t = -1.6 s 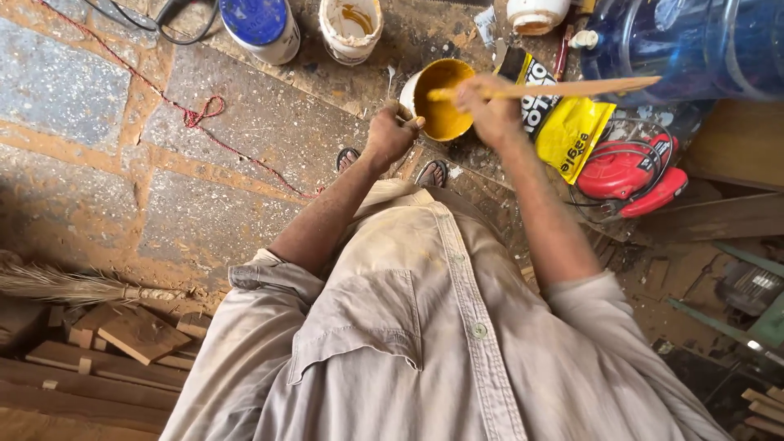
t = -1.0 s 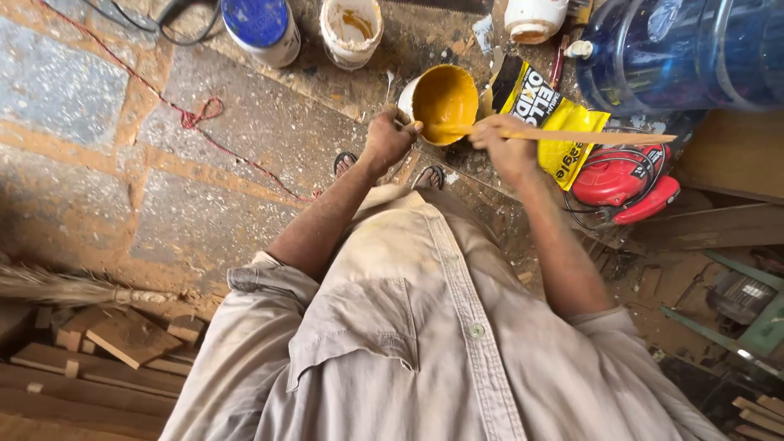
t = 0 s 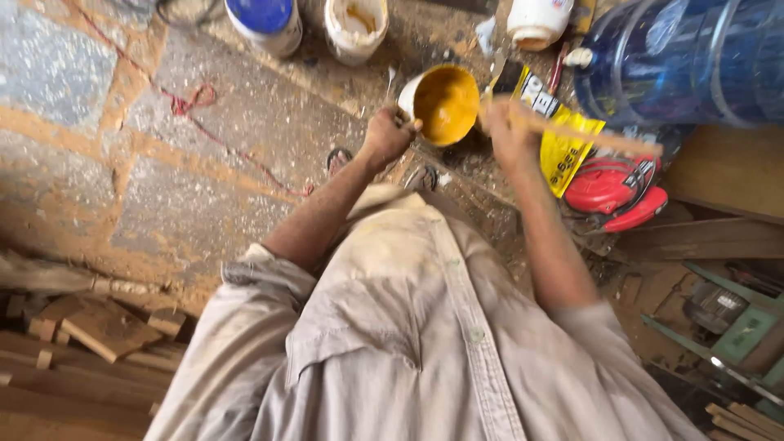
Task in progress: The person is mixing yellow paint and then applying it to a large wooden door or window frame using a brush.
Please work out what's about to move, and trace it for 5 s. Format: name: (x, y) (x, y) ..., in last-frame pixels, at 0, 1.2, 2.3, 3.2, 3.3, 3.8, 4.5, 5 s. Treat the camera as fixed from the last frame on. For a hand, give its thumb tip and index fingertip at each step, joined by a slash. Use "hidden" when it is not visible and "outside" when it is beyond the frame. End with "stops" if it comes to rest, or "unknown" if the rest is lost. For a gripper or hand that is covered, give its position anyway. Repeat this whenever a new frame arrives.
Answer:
long wooden stirring stick: (564, 131) (549, 77) (539, 131) (530, 142) (542, 118) (540, 95) (532, 100) (534, 94)
right hand: (489, 111)/(484, 116) (475, 80)/(473, 86) (471, 131)/(469, 132) (460, 129)/(460, 132) (470, 102)/(467, 111) (474, 77)/(472, 77) (455, 91)/(452, 97) (455, 87)/(450, 90)

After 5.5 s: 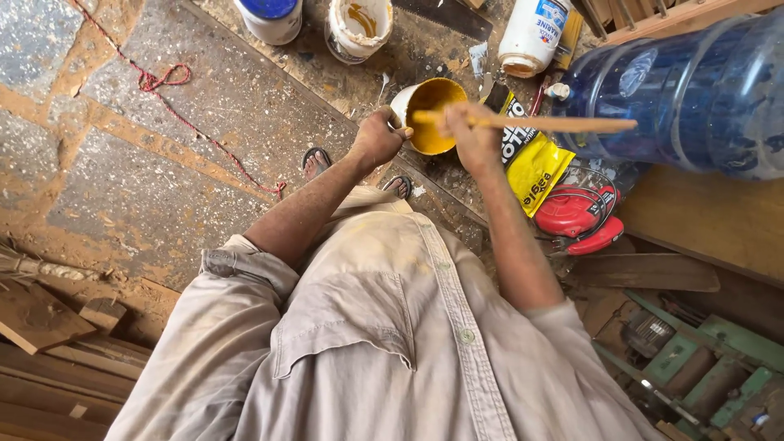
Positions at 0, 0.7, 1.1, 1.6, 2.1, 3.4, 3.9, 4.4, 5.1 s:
long wooden stirring stick: (527, 123) (554, 125) (551, 137) (560, 145) (554, 149) (526, 122) (520, 126) (506, 126) (525, 113)
right hand: (450, 110)/(447, 115) (487, 108)/(481, 111) (487, 113)/(482, 114) (486, 124)/(480, 126) (476, 123)/(471, 124) (452, 113)/(449, 118) (448, 120)/(444, 129) (450, 121)/(445, 120) (470, 118)/(465, 122)

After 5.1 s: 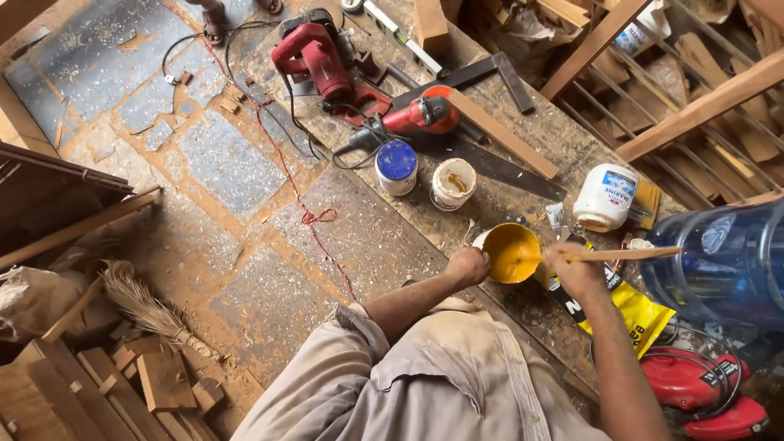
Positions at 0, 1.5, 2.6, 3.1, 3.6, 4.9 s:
white tub of yellow paint: (508, 252) (541, 267) (493, 273) (418, 311) (406, 317) (159, 285)
long wooden stirring stick: (600, 255) (744, 307) (587, 230) (471, 245) (467, 249) (153, 205)
wide paintbrush with red handle: (639, 220) (639, 220) (639, 220) (649, 223) (665, 204) (189, 48)
left hand: (488, 253)/(477, 261) (506, 272)/(498, 288) (474, 296)/(479, 305) (408, 343)/(413, 341) (393, 344)/(403, 354) (161, 303)/(175, 304)
right hand: (547, 255)/(543, 258) (610, 284)/(608, 301) (617, 263)/(624, 256) (606, 250)/(631, 233) (618, 213)/(641, 205) (190, 4)/(195, 20)

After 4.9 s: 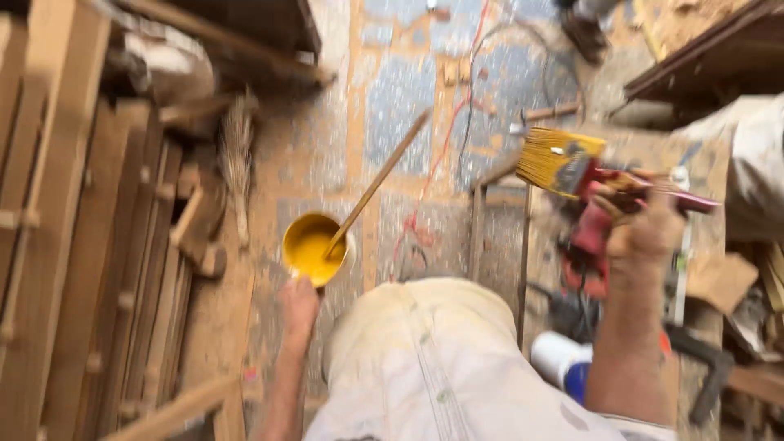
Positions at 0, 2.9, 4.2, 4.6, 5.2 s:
white tub of yellow paint: (317, 249) outside outside outside outside
long wooden stirring stick: (377, 181) outside outside outside outside
wide paintbrush with red handle: (600, 178) outside hidden outside outside
left hand: (307, 270)/(312, 275) outside outside outside outside
right hand: (665, 170)/(642, 174) outside unknown

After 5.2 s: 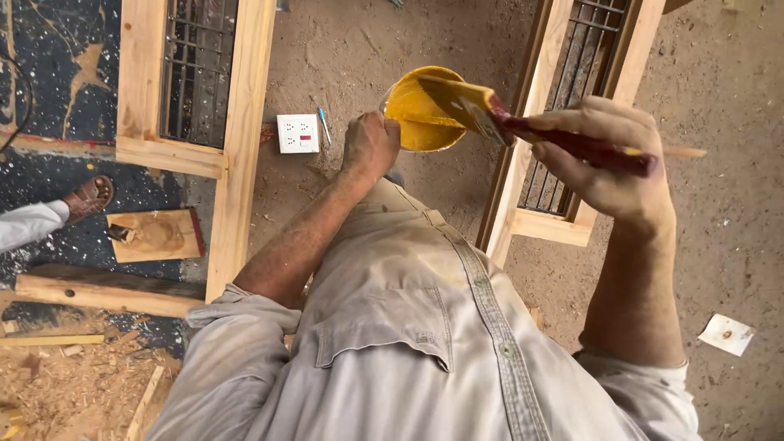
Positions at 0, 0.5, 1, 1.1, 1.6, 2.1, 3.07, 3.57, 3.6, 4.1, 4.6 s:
white tub of yellow paint: (426, 109) (436, 17) outside outside outside outside outside outside stops
long wooden stirring stick: (551, 138) (635, 6) outside outside outside outside outside outside outside outside outside
wide paintbrush with red handle: (514, 125) outside outside outside outside outside outside outside outside outside outside
left hand: (390, 117)/(382, 131) (403, 18)/(397, 36) outside outside outside outside outside outside outside outside outside
right hand: (544, 139)/(544, 117) outside outside outside outside outside outside outside outside outside outside

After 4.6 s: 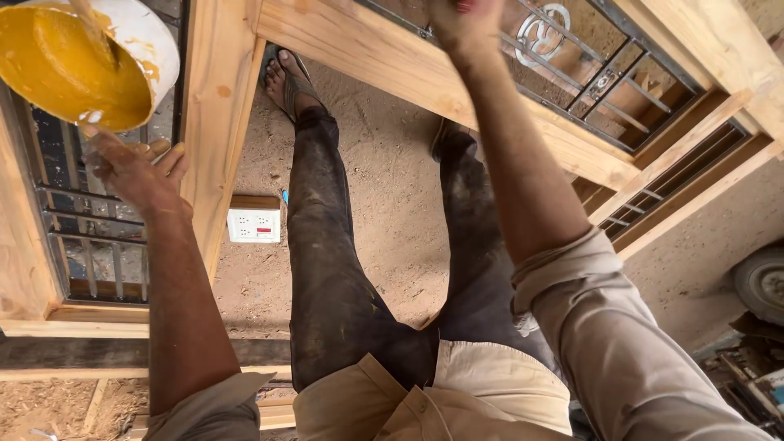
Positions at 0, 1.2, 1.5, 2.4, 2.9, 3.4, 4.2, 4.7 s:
white tub of yellow paint: (86, 59) (131, 77) stops
wide paintbrush with red handle: (464, 5) outside outside (422, 6) (701, 128) (187, 234) (130, 156) (328, 109)
left hand: (89, 137)/(105, 142) (387, 184)/(385, 187) (393, 181)/(393, 187) (403, 179)/(400, 184) (406, 179)/(401, 182) (372, 181)/(370, 179) (349, 188)/(351, 185) (398, 185)/(401, 191)
right hand: outside outside outside outside (691, 128)/(692, 123) (228, 260)/(223, 225) (130, 161)/(148, 132) (403, 107)/(376, 95)

